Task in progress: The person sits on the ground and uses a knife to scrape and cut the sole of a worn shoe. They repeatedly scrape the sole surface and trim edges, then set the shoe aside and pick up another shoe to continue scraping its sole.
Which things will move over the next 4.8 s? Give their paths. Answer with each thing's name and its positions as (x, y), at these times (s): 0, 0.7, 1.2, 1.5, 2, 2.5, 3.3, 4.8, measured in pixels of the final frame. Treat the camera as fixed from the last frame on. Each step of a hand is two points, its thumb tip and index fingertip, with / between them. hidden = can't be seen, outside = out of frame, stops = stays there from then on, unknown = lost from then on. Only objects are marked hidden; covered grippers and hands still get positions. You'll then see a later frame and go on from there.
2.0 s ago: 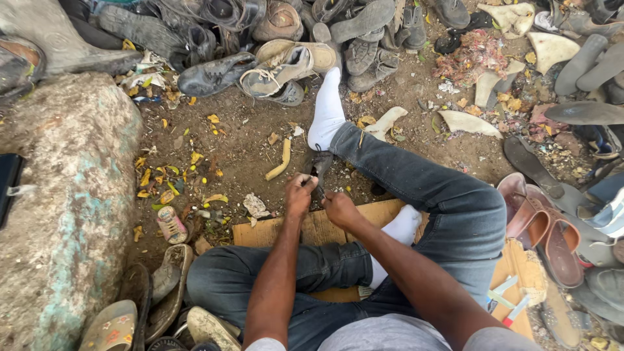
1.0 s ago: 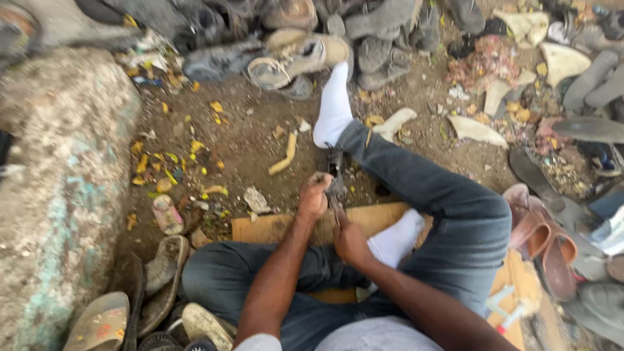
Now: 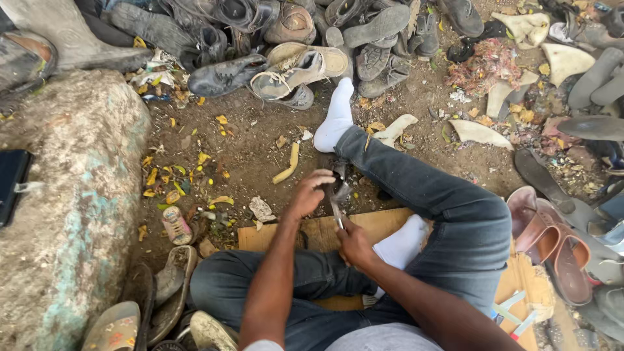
knife with a pale handle: (337, 215) (351, 216) (333, 185) (334, 202) (321, 177) (320, 182) (322, 211) (314, 218)
worn dark grey shoe (upper): (336, 183) (306, 197) (298, 192) (300, 191) (299, 176) (304, 168) (306, 169) (306, 175)
black stitched shoe sole: (339, 187) (308, 201) (301, 196) (303, 195) (303, 182) (309, 174) (309, 175) (311, 184)
left hand: (323, 194)/(336, 184) (327, 202)/(329, 205) (326, 175)/(321, 173) (322, 174)/(316, 173) (309, 159)/(305, 158) (308, 161)/(308, 158) (319, 184)/(307, 174) (305, 167)/(306, 163)
right hand: (338, 227)/(336, 217) (354, 228)/(352, 228) (337, 192)/(336, 185) (341, 212)/(341, 210) (324, 182)/(325, 176) (322, 190)/(323, 189) (329, 221)/(327, 219) (312, 229)/(311, 231)

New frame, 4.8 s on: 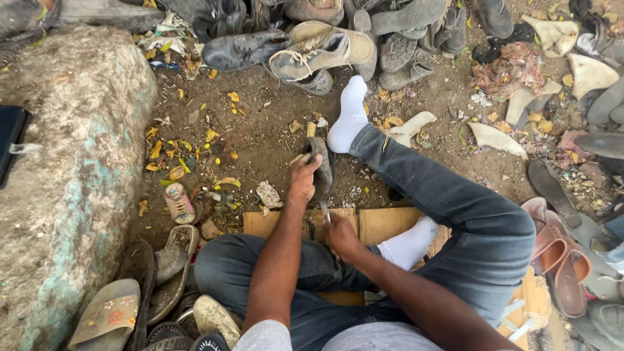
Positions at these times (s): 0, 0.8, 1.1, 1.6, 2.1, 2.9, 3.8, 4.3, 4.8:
knife with a pale handle: (326, 213) (343, 207) (327, 168) (336, 183) (339, 205) (341, 200) (338, 203) (348, 186) (347, 178)
worn dark grey shoe (upper): (319, 168) (315, 173) (306, 176) (304, 176) (303, 179) (324, 166) outside hidden hidden
black stitched shoe sole: (323, 177) (331, 181) (330, 183) (332, 178) (335, 179) (326, 178) (326, 178) (322, 170) outside
left hand: (319, 159)/(320, 155) (322, 166)/(308, 159) (313, 175)/(296, 162) (309, 175)/(292, 164) (303, 179)/(287, 166) (329, 174)/(315, 158) (496, 210)/(485, 170) (322, 181)/(309, 186) (201, 246)/(196, 222)
right hand: (323, 223)/(321, 225) (342, 228)/(342, 220) (331, 172)/(330, 157) (338, 196)/(337, 179) (347, 227)/(341, 201) (348, 213)/(347, 198) (349, 224)/(346, 206) (350, 205)/(352, 188) (345, 198)/(351, 180)

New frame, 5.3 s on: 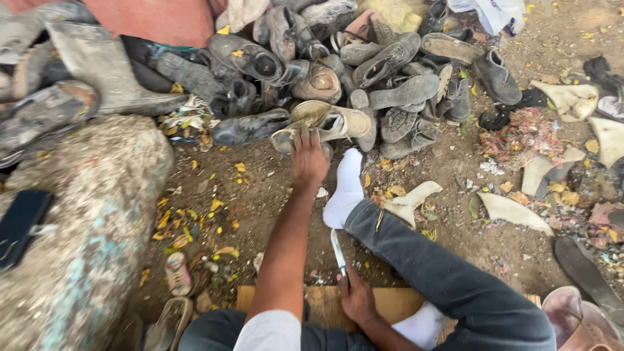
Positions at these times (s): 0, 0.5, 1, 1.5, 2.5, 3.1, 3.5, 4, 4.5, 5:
knife with a pale handle: (338, 253) (335, 255) (338, 258) (345, 249) (329, 253) (317, 257) (312, 248) (317, 254) (318, 256) (326, 262)
beige lace-up sneaker (upper): (308, 132) (278, 194) (281, 247) (306, 228) (309, 227) (309, 227) (310, 230) (312, 232) (317, 232) (325, 238)
brown ribbed sneaker sole: hidden (295, 215) (282, 256) (309, 237) (312, 235) (312, 235) (312, 238) (315, 240) (320, 240) (327, 245)
left hand: (328, 152)/(314, 129) (284, 189)/(269, 188) (259, 249)/(259, 246) (308, 250)/(309, 251) (304, 249)/(306, 243) (299, 251)/(304, 248) (300, 247)/(301, 250) (306, 249)/(302, 247) (309, 248)/(306, 245) (321, 253)/(319, 250)
right hand: (340, 277)/(345, 262) (336, 275)/(342, 261) (339, 282)/(344, 265) (342, 278)/(346, 261) (346, 279)/(343, 262) (334, 277)/(332, 260) (322, 264)/(322, 259) (333, 277)/(331, 255) (320, 266)/(318, 258) (325, 276)/(325, 272)

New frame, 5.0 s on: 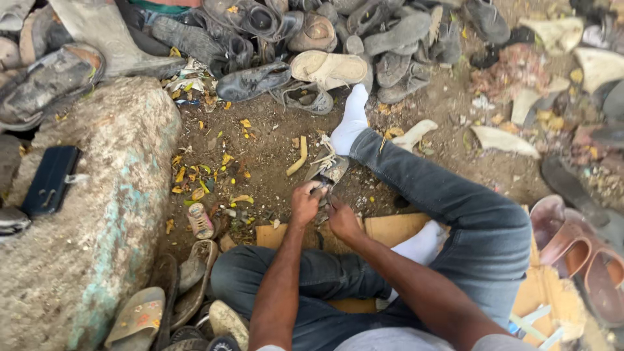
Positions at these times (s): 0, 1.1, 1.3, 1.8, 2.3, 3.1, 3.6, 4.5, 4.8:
knife with a pale handle: (329, 200) (350, 212) (346, 219) (360, 223) (374, 226) (360, 207) (357, 191) (351, 206) (349, 204)
beige lace-up sneaker (upper): (327, 176) (346, 183) (345, 182) (350, 184) (351, 184) (309, 195) stops
brown ribbed sneaker sole: (330, 181) (352, 187) (352, 186) (352, 188) (354, 189) (311, 201) stops
left hand: (324, 189)/(322, 186) (338, 186)/(336, 183) (335, 183)/(333, 181) (337, 198)/(340, 198) (359, 208)/(358, 207) (340, 185)/(339, 183) (341, 187)/(340, 186) (337, 185)/(337, 181) (334, 183)/(334, 178)
right hand: (328, 212)/(328, 209) (346, 220)/(349, 221) (342, 239)/(343, 242) (358, 241)/(356, 235) (373, 239)/(372, 238) (362, 216)/(363, 207) (361, 197)/(355, 191) (355, 216)/(352, 205) (349, 210)/(348, 209)

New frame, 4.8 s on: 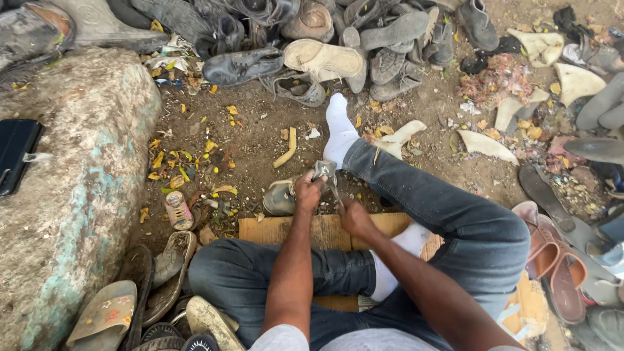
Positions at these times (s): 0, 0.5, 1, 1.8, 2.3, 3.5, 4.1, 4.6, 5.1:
knife with a pale handle: (338, 199) (337, 217) (333, 194) (340, 196) (330, 189) (316, 223) (339, 198) (338, 216) (333, 229)
beige lace-up sneaker (upper): (297, 191) (297, 191) (290, 189) (301, 183) (304, 188) (297, 178) (314, 173) (308, 176) (301, 182)
brown ribbed sneaker sole: (300, 197) (302, 195) (294, 194) (304, 189) (308, 194) (307, 190) (326, 184) (324, 185) (328, 192)
left hand: (325, 178)/(324, 172) (317, 167)/(310, 168) (307, 179)/(302, 170) (319, 192)/(318, 187) (316, 180)/(314, 178) (306, 174)/(295, 167) (330, 183)/(309, 181) (323, 184)/(302, 184) (315, 184)/(298, 188)
right hand: (338, 206)/(337, 204) (336, 220)/(336, 213) (338, 209)/(339, 195) (337, 198)/(339, 189) (332, 195)/(334, 190) (320, 237)/(317, 229) (340, 207)/(339, 200) (341, 224)/(340, 221) (335, 237)/(338, 232)

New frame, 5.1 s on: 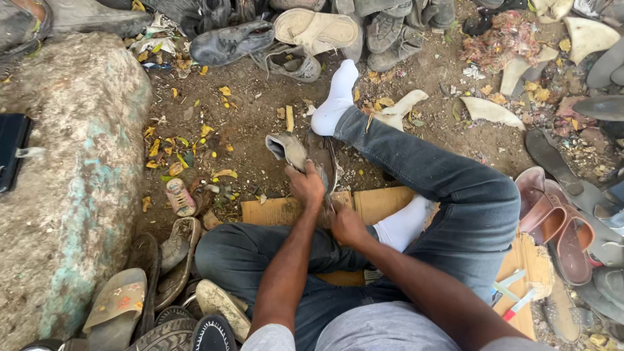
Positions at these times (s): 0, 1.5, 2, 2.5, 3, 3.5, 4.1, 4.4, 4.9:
knife with a pale handle: (330, 205) (345, 195) (324, 170) (327, 150) (413, 117) (349, 155) (328, 171) (325, 178) (336, 192)
beige lace-up sneaker (upper): (294, 160) (299, 168) (294, 173) (298, 172) (293, 174) (299, 181) (298, 185) (303, 198) (310, 217)
brown ribbed sneaker sole: (323, 168) (334, 162) (330, 167) (332, 172) (331, 168) (330, 167) stops
brown insole: hidden hidden hidden (324, 168) (466, 80) (512, 114) (565, 153) stops
left hand: (309, 160)/(292, 166) (305, 171)/(306, 167) (303, 182)/(299, 183) (302, 187)/(299, 185) (304, 180)/(301, 142) (309, 186)/(301, 164) (313, 186)/(303, 169) (318, 198)/(309, 184) (336, 222)/(334, 219)
right hand: (331, 212)/(334, 207) (353, 224)/(356, 199) (339, 191)/(331, 169) (336, 167)/(329, 146) (466, 114)/(441, 114) (359, 173)/(354, 158) (343, 183)/(336, 173) (335, 183)/(329, 176) (341, 202)/(338, 195)

